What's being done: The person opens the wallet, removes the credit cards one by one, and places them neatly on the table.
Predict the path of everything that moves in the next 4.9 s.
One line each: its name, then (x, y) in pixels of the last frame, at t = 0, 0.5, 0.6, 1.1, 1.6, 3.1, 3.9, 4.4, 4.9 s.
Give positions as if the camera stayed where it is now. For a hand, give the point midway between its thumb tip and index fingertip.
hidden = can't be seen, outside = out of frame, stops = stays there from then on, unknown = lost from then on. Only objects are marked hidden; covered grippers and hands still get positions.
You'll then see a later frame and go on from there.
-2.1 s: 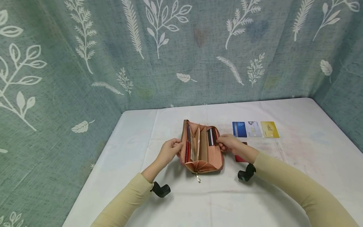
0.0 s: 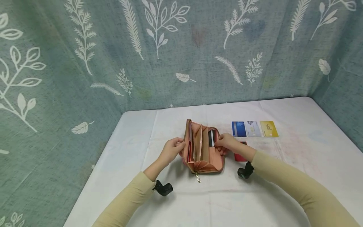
red card with black stripe: (214, 138) (214, 136) (214, 137) (214, 136) (214, 137) (213, 135) (215, 135) (221, 134) (226, 131)
right hand: (209, 145) (208, 135) (209, 134) (208, 133) (209, 134) (208, 133) (211, 132) (219, 130) (225, 128)

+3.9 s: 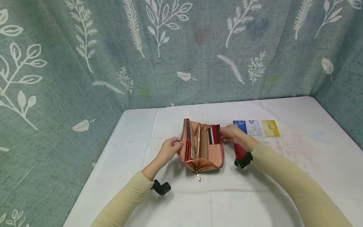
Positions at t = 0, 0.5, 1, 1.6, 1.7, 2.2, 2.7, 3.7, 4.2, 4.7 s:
red card with black stripe: (216, 134) (222, 133) (228, 130) (239, 131) (242, 131) (252, 134) (259, 140) (261, 147) (261, 149) (262, 149)
right hand: (212, 132) (220, 129) (226, 128) (236, 128) (239, 129) (249, 132) (256, 139) (257, 145) (253, 147) (251, 150)

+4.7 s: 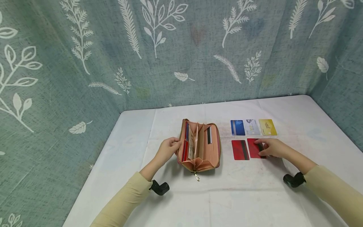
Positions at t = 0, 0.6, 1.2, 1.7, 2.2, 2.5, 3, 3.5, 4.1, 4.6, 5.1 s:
right hand: (249, 149) (248, 146) (228, 138) (214, 135) (205, 131) (205, 130) (204, 129) (204, 129) (205, 131) (207, 135) (207, 137)

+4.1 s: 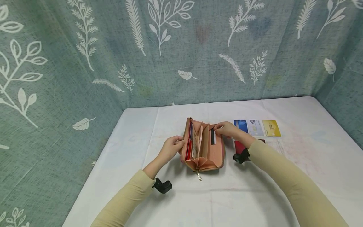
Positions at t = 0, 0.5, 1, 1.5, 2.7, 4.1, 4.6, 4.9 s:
white card with black stripe: (213, 136) (214, 136) (214, 136) (213, 135) (215, 135) (223, 133) (239, 129) (250, 131)
right hand: (208, 131) (210, 134) (210, 136) (208, 139) (212, 141) (224, 140) (240, 138) (252, 140)

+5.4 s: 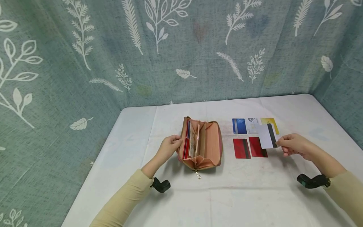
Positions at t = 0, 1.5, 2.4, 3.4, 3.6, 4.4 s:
white card with black stripe: (268, 136) (276, 148) stops
right hand: (269, 146) (279, 156) (269, 141) (209, 138) (207, 138) (207, 136)

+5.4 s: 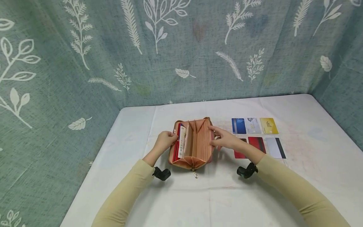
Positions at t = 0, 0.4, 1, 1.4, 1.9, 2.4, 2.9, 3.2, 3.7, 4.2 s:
red card with dark stripe: (179, 131) (178, 131) (177, 131) (176, 132) (177, 132) (177, 131) (177, 131) (177, 131) (175, 130) (172, 128)
left hand: (170, 138) (169, 139) (167, 139) (167, 138) (169, 128) (170, 126) (170, 132) (168, 135) (164, 134) (159, 131)

